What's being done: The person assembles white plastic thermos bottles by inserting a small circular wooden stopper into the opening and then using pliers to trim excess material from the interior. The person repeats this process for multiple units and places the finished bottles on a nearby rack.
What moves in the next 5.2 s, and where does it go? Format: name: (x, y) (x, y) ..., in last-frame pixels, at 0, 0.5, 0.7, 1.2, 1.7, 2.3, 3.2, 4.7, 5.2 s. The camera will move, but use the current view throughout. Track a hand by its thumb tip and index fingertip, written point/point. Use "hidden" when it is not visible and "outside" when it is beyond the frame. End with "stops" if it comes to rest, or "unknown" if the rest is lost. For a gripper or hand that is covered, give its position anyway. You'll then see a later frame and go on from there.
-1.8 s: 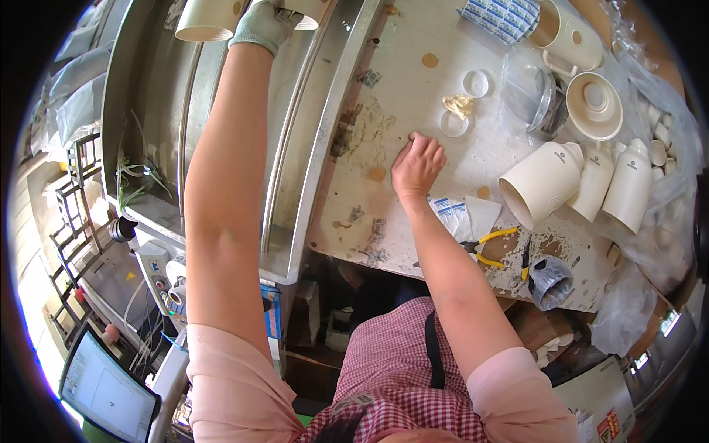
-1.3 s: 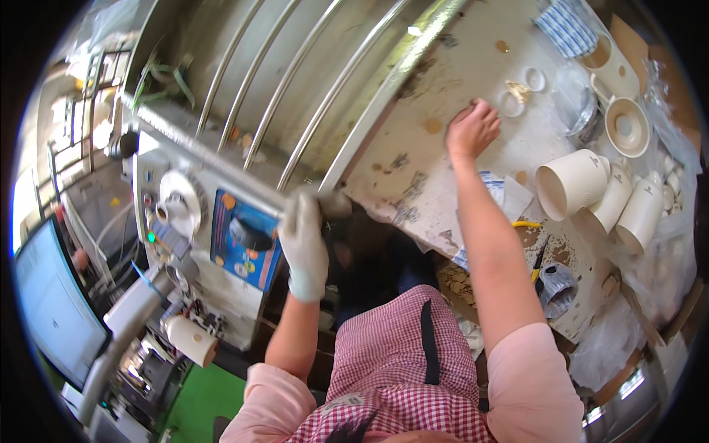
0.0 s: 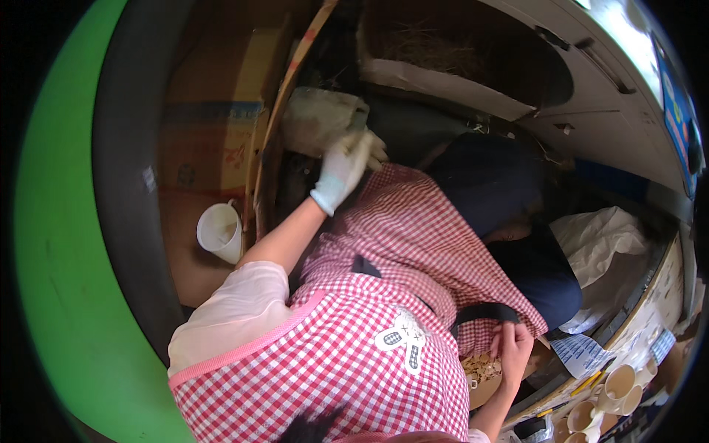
cream thermos shell with handle: (222, 231) (223, 235) (217, 229) (522, 329) (460, 144) (469, 149) (489, 149) (548, 300) (569, 438)
left hand: (371, 135)/(379, 149) (241, 231)/(236, 226) (240, 224)/(233, 225) (419, 280)/(432, 260) (436, 205)/(446, 191) (469, 174)/(482, 160) (478, 169)/(490, 154) (436, 259)/(453, 250) (555, 307)/(575, 262)
right hand: (506, 320)/(497, 330) (496, 263)/(491, 267) (493, 255)/(491, 253) unknown

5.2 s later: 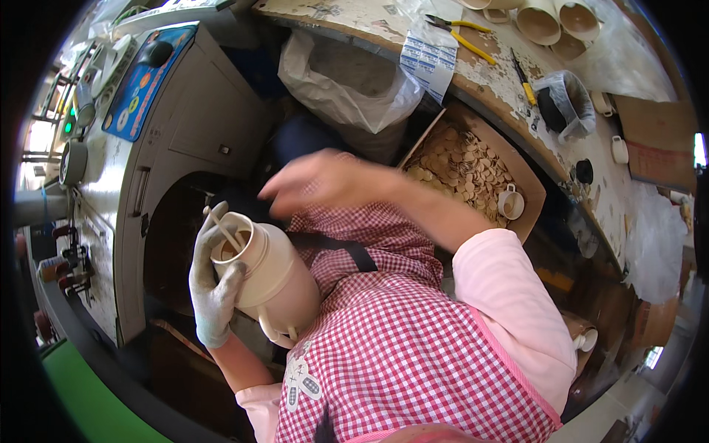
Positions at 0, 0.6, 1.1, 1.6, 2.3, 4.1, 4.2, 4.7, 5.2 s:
cream thermos shell with handle: (269, 277) (176, 303) (227, 295) (227, 293) (164, 319) (206, 272) (208, 272) (204, 258) (236, 205)
yellow and black utility knife: (523, 78) (509, 60) (222, 272) (268, 260) (380, 62) (476, 70) stops
left hand: (241, 265)/(229, 230) (188, 310)/(175, 307) (245, 302)/(222, 295) (272, 288)/(257, 290) (163, 329)/(131, 342) (272, 274)/(188, 255) (270, 276)/(190, 257) (260, 254)/(188, 227) (193, 286)/(219, 268)
right hand: (286, 208)/(274, 197) (506, 41)/(501, 42) (243, 264)/(235, 245) (274, 251)/(312, 256) (385, 31)/(370, 46) (256, 279)/(231, 274) (256, 277)/(233, 274) (248, 278)/(237, 262) (247, 132)/(246, 130)

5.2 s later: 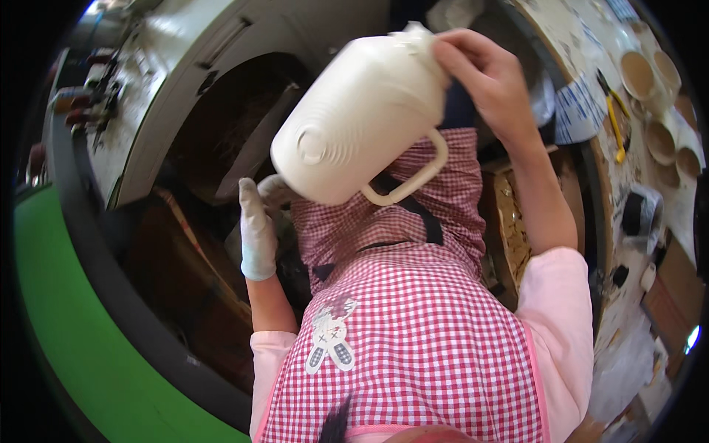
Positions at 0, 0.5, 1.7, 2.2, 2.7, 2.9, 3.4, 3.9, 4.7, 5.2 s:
cream thermos shell with handle: (360, 116) (362, 126) (356, 116) (356, 117) (350, 114) (373, 139) (215, 181) hidden hidden hidden
small round wooden disc: hidden hidden (373, 159) (368, 153) (353, 149) (338, 187) (220, 241) hidden hidden hidden
left hand: (244, 178)/(283, 169) (324, 183)/(334, 158) (347, 174)/(352, 147) (350, 162)/(346, 139) (350, 166)/(341, 137) (333, 186)/(335, 144) (196, 221)/(174, 191) unknown
right hand: (430, 53)/(420, 49) (528, 190)/(529, 188) (383, 151)/(384, 144) (375, 153)/(381, 148) (366, 153)/(393, 143) (432, 60)/(438, 41) (192, 14)/(188, 16) (402, 73)/(400, 63) (416, 71)/(411, 63) (432, 69)/(425, 59)

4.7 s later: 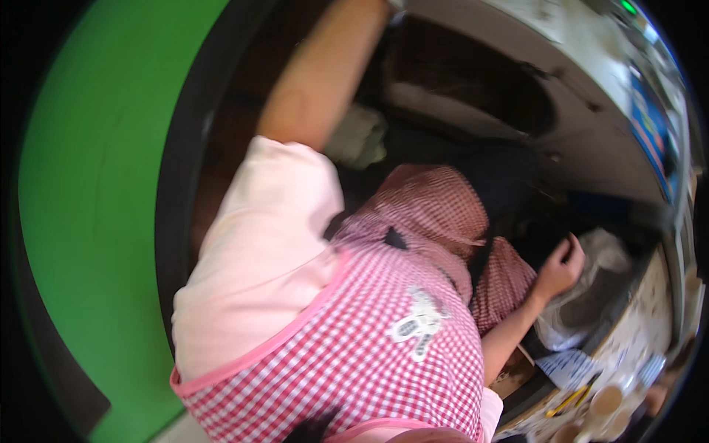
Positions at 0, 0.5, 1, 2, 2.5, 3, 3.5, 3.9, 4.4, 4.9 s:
cream thermos shell with handle: hidden hidden hidden (265, 71) (514, 235) (515, 270) (520, 176) (468, 182) (460, 159) (478, 113)
yellow and black utility knife: hidden hidden hidden hidden hidden hidden (556, 414) (500, 209) (480, 221) (508, 238)
left hand: outside (252, 168)/(245, 166) (234, 104)/(216, 95) (225, 93)/(229, 89) (431, 199)/(441, 192) (478, 274)/(535, 257) (479, 217)/(512, 184) (442, 204)/(465, 183) (459, 217)/(466, 204) (473, 155)/(490, 132)
right hand: (568, 241)/(572, 235) (572, 252)/(577, 245) (566, 269)/(571, 262) (550, 249)/(552, 243) (564, 242)/(568, 203) (579, 376)/(572, 380) (569, 410)/(570, 403) (501, 225)/(516, 211) (487, 222)/(479, 246) (532, 249)/(512, 257)

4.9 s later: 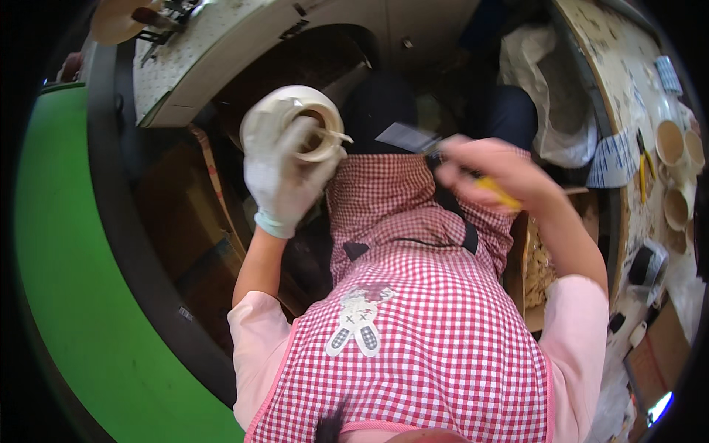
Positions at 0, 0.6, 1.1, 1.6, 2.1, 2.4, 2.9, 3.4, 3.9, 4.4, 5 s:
cream thermos shell with handle: (292, 127) (274, 137) (337, 136) (330, 129) (359, 164) (372, 170) (363, 166) (471, 96) (420, 90) (442, 138) (445, 127)
yellow and black utility knife: (449, 163) (647, 204) (643, 227) stops
translucent white sealing ring: hidden hidden hidden (558, 114) (496, 115) (384, 162) hidden hidden hidden hidden hidden
left hand: (337, 152)/(315, 128) (201, 132)/(207, 135) (307, 130)/(244, 91) (337, 143)/(245, 92) (411, 187)/(314, 97) (415, 198)/(334, 109) (424, 214)/(382, 135) (318, 124)/(358, 131) (385, 164)/(401, 112) (383, 180)/(403, 150) (386, 161)/(404, 136)
right hand: (477, 146)/(471, 171) (645, 205)/(646, 206) (559, 99)/(558, 96) (565, 119)/(562, 113) (511, 111)/(504, 111) (428, 189)/(392, 160) (416, 206)/(400, 193) (570, 48)/(548, 59) outside unknown

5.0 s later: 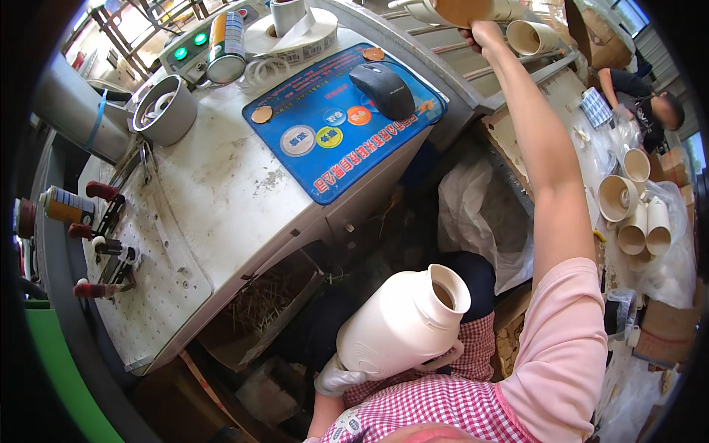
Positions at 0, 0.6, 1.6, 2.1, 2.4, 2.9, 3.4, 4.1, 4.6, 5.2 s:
cream thermos shell with handle: (456, 10) (400, 17) (414, 20) hidden hidden hidden hidden hidden hidden hidden
cream thermos shell with handle: (401, 323) (404, 329) (404, 318) (391, 307) (388, 351) (392, 354) (388, 352) (399, 351) (392, 353) (383, 354)
small round wooden disc: hidden hidden hidden hidden hidden hidden hidden (415, 376) (407, 377) (390, 376)
left hand: (361, 376)/(367, 337) (364, 380)/(372, 346) (366, 370)/(373, 342) (359, 365)/(355, 334) (369, 398)/(369, 373) (362, 387)/(369, 363) (368, 388)/(361, 368) (395, 387)/(393, 363) (400, 384)/(389, 364) (384, 387)/(375, 367)
right hand: (468, 21)/(460, 27) (406, 7)/(422, 7) (424, 6)/(430, 0) (536, 265)/(528, 259) (531, 337)/(530, 334) (512, 331)/(517, 325) (506, 319)/(509, 315) (428, 374)/(423, 368) (413, 378)/(417, 375) (395, 380)/(405, 345)

